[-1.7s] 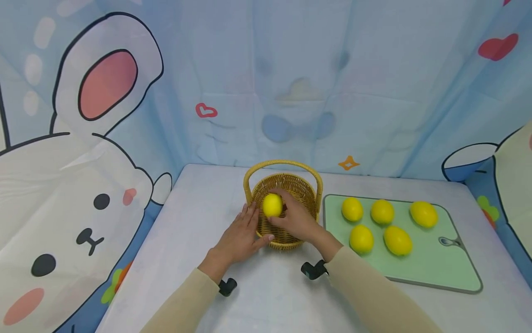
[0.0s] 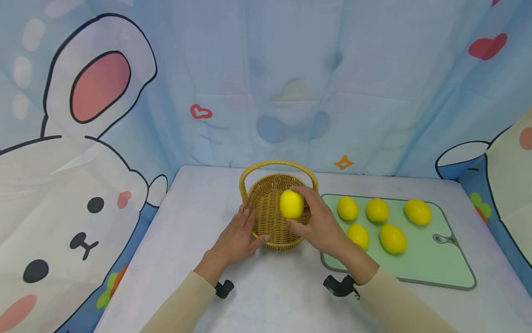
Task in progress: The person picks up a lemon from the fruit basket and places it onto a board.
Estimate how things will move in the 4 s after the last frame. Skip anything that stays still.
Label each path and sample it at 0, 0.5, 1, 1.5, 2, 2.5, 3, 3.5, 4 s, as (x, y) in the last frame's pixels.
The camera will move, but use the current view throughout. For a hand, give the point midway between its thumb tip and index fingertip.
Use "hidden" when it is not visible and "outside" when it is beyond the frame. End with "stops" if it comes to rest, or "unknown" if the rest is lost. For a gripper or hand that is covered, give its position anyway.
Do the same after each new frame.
yellow lemon: (291, 203) (327, 200) (382, 204) (423, 221) (429, 241) stops
right hand: (304, 204) (340, 199) (393, 202) (430, 216) (435, 235) stops

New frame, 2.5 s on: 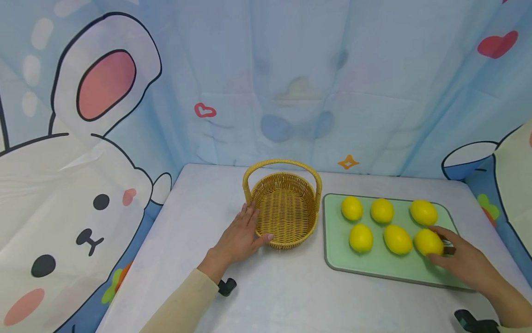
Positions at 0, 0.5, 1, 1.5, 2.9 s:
right hand: (437, 237) (440, 236) (439, 235) (440, 236) (448, 230)

